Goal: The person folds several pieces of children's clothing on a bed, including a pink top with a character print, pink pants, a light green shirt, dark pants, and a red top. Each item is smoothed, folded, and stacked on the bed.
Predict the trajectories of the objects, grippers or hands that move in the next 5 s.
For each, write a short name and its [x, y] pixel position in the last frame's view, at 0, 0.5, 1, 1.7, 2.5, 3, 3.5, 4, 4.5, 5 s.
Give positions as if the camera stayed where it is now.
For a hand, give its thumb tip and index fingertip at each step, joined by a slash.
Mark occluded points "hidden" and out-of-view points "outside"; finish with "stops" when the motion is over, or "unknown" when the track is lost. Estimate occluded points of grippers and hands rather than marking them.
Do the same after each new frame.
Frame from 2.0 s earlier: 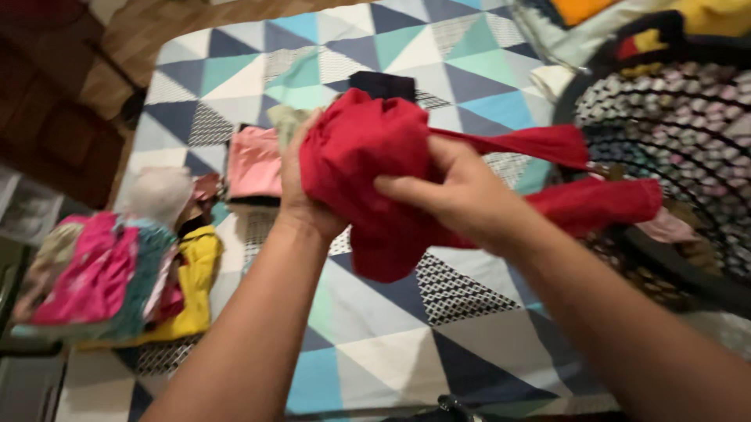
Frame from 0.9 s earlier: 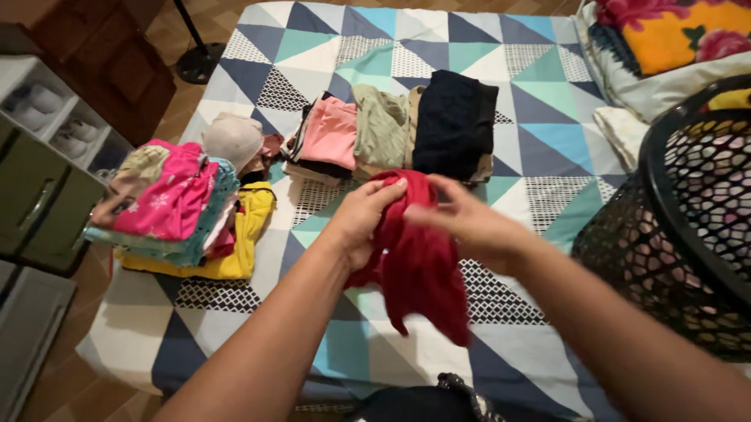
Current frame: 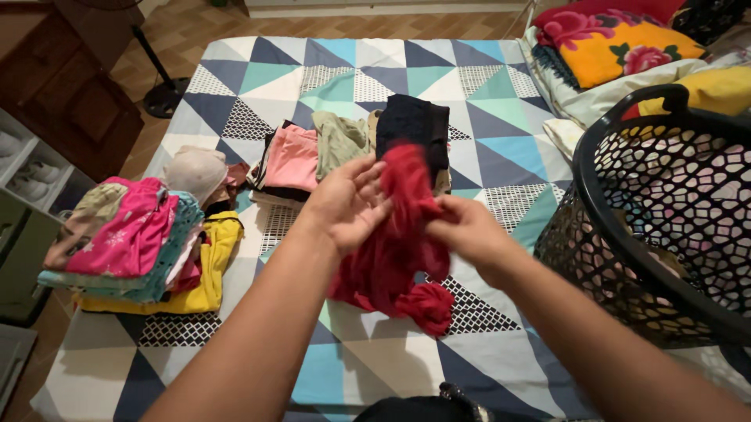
red garment: [399, 240] [439, 231] [433, 223] [416, 231] [412, 240] [398, 231] [402, 224] [408, 228] [459, 220] [415, 207]
left hand: [374, 152]/[390, 160] [430, 186]/[433, 188] [404, 170]/[399, 169] [408, 149]/[421, 154] [399, 217]/[403, 216] [389, 166]/[405, 171] [361, 145]/[388, 144] [371, 146]/[396, 145] [387, 156]/[380, 185] [291, 115]/[321, 109]
right hand: [420, 225]/[415, 205] [481, 124]/[442, 141] [501, 106]/[481, 105] [444, 173]/[427, 166] [476, 144]/[450, 152] [441, 169]/[424, 177] [419, 199]/[405, 195] [423, 203]/[410, 198] [504, 117]/[460, 123] [485, 175]/[474, 174]

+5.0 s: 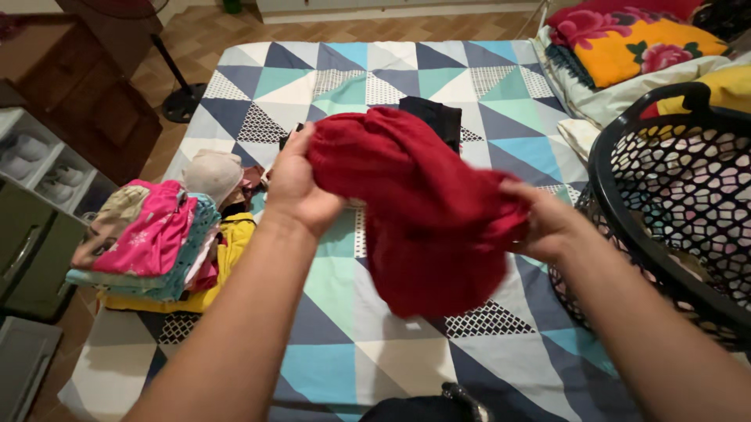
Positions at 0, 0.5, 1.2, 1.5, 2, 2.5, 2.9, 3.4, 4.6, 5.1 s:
red garment: [428, 211] [398, 216] [426, 233] [418, 233] [442, 214] [407, 232] [413, 249] [429, 237] [406, 261] [420, 256]
left hand: [310, 119]/[339, 114] [327, 118]/[346, 125] [378, 123]/[405, 131] [371, 110]/[395, 125] [429, 123]/[409, 136] [326, 127]/[335, 124] [369, 146]/[397, 148] [407, 187]/[391, 164] [386, 154]/[407, 163] [407, 157]/[420, 168]
right hand: [499, 180]/[487, 180] [491, 158]/[467, 155] [478, 150]/[487, 135] [427, 190]/[427, 198] [485, 60]/[479, 73] [456, 244]/[458, 237] [419, 210]/[414, 223] [468, 157]/[443, 162] [408, 228]/[405, 213] [426, 244]/[426, 237]

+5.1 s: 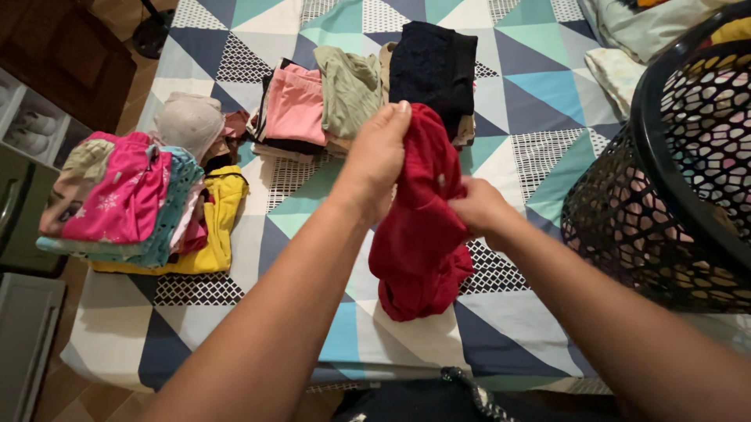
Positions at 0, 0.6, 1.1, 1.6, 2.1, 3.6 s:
red garment: [420, 217] [442, 207] [424, 212] [447, 207] [413, 198] [419, 147]
left hand: [405, 102]/[420, 116] [443, 166]/[420, 153] [376, 114]/[410, 117] [437, 251]/[437, 223] [367, 145]/[391, 145] [286, 100]/[337, 79]
right hand: [427, 203]/[427, 194] [468, 124]/[434, 130] [446, 147]/[444, 135] [507, 72]/[515, 93] [527, 110]/[517, 113] [567, 36]/[517, 44]

